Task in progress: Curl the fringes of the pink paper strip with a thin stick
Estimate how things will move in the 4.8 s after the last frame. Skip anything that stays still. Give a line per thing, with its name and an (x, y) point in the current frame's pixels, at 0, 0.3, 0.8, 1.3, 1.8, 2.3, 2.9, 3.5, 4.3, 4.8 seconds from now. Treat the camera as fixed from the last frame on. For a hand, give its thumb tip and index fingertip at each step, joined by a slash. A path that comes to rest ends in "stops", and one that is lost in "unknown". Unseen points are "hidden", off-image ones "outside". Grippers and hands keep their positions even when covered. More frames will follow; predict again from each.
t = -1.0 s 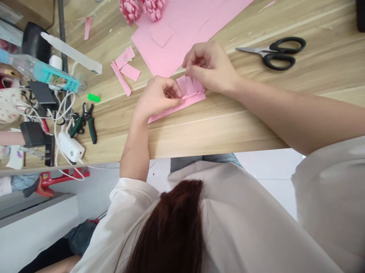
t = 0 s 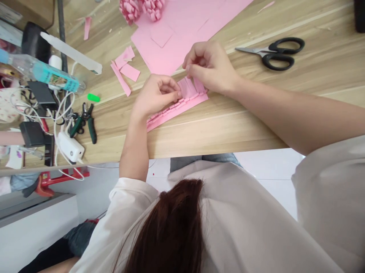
left hand: (183, 97)/(181, 95) (181, 88)/(177, 88) (181, 103)/(183, 102) unknown
right hand: (185, 74)/(190, 73) (191, 73)/(190, 71) (188, 75)/(191, 72) (187, 74)/(188, 73) (188, 76)/(190, 72) (190, 73)/(190, 71) (190, 72)/(190, 72) (192, 68)/(192, 68) (188, 67)/(192, 68) (180, 72)/(187, 73)

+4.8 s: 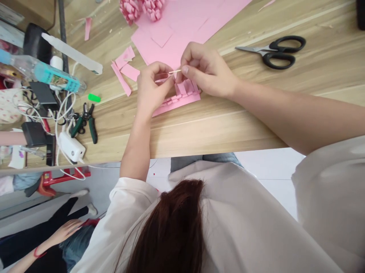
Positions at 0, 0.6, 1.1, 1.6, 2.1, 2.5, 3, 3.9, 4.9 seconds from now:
fringed pink paper strip: (176, 102) (179, 91) (177, 97) (181, 98) stops
thin wooden stick: (175, 71) (195, 51) (194, 51) hidden hidden hidden hidden hidden hidden
left hand: (181, 75)/(174, 73) (181, 96)/(178, 82) (179, 100)/(179, 92) (178, 108)/(178, 96) (170, 115)/(171, 105) (170, 116)/(172, 107) (171, 116)/(173, 110) (172, 121)/(173, 113) (171, 124)/(173, 113)
right hand: (180, 72)/(187, 73) (203, 35)/(206, 30) (204, 37)/(206, 33) (204, 37)/(206, 34) (206, 34)/(208, 33) (204, 33)/(208, 33) (204, 33)/(208, 34) (205, 34)/(208, 34) (205, 37)/(207, 34)

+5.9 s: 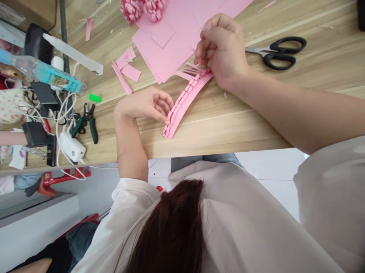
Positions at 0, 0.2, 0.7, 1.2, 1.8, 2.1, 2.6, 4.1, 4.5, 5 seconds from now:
fringed pink paper strip: (183, 99) (184, 99) (184, 100) (187, 102) (186, 102) (186, 103) (185, 102) (180, 112) (180, 113) (182, 115)
left hand: (170, 124)/(174, 112) (170, 122)/(175, 112) (174, 121)/(177, 112) (179, 122)/(179, 115) (183, 112)/(183, 104) (185, 112)/(182, 107) (186, 109)/(182, 108) (179, 113)/(179, 110) (178, 115)/(181, 107) (173, 126)/(182, 108)
right hand: (205, 37)/(207, 35) (205, 38)/(207, 34) (205, 38)/(207, 34) (205, 37)/(207, 34) (205, 38)/(207, 35) (204, 38)/(207, 35) (205, 38)/(207, 35) (196, 31)/(204, 42) (196, 37)/(204, 43) (196, 34)/(206, 42)

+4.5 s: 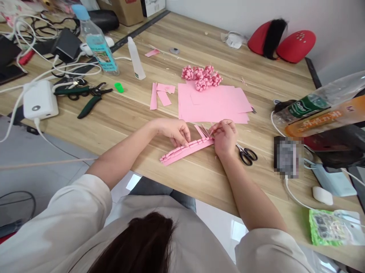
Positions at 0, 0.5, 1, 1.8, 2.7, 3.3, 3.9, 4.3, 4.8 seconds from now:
left hand: (187, 151)/(187, 145) (178, 156)/(189, 147) (176, 158)/(188, 146) (200, 147)/(195, 145) (200, 147)/(197, 143) (199, 147)/(201, 146) (198, 148)/(199, 147) (196, 147)/(197, 142) (197, 147)/(199, 143)

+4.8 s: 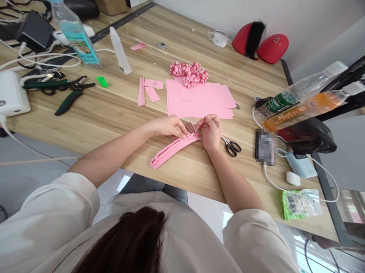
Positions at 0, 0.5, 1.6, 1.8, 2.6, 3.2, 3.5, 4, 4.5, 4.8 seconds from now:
fringed pink paper strip: (173, 146) (172, 143) (168, 145) (170, 146) (172, 145) (186, 144) (185, 144) (184, 145) stops
left hand: (186, 141)/(188, 138) (189, 138)/(189, 136) (182, 140)/(183, 141) (180, 143)/(183, 144) (179, 142)/(181, 147) (182, 139)/(180, 143) stops
right hand: (207, 116)/(207, 121) (206, 116)/(206, 121) (197, 119)/(196, 124) (197, 119)/(196, 125) (194, 121)/(195, 125) (197, 120)/(196, 124) (195, 119)/(196, 124) (192, 119)/(196, 124) (190, 121)/(196, 125) (189, 126)/(192, 128)

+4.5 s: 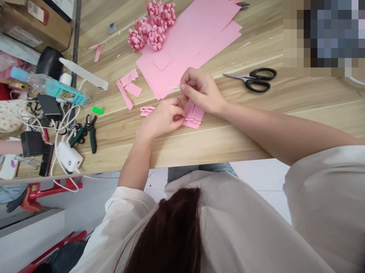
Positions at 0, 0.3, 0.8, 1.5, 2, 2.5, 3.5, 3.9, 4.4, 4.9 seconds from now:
fringed pink paper strip: (189, 121) (189, 121) (189, 121) (180, 120) (173, 127) (177, 127) (171, 124) stops
thin wooden stick: (175, 87) (174, 94) (176, 91) (178, 86) (181, 85) (179, 89) (175, 97) stops
left hand: (182, 118)/(185, 120) (182, 118)/(185, 119) (183, 119)/(184, 120) (175, 114)/(182, 113) (171, 113)/(175, 115) (180, 112)/(185, 110) (177, 104)/(177, 97) (172, 103)/(178, 96) (175, 101)/(179, 96) (172, 96)/(176, 89)
right hand: (175, 90)/(184, 89) (179, 96)/(182, 97) (179, 97)/(182, 97) (178, 83)/(186, 86) (181, 74)/(189, 82) (181, 81)/(189, 85) (178, 96)/(181, 97) (182, 97)/(182, 99) (181, 99)/(181, 101) (180, 99)/(180, 101)

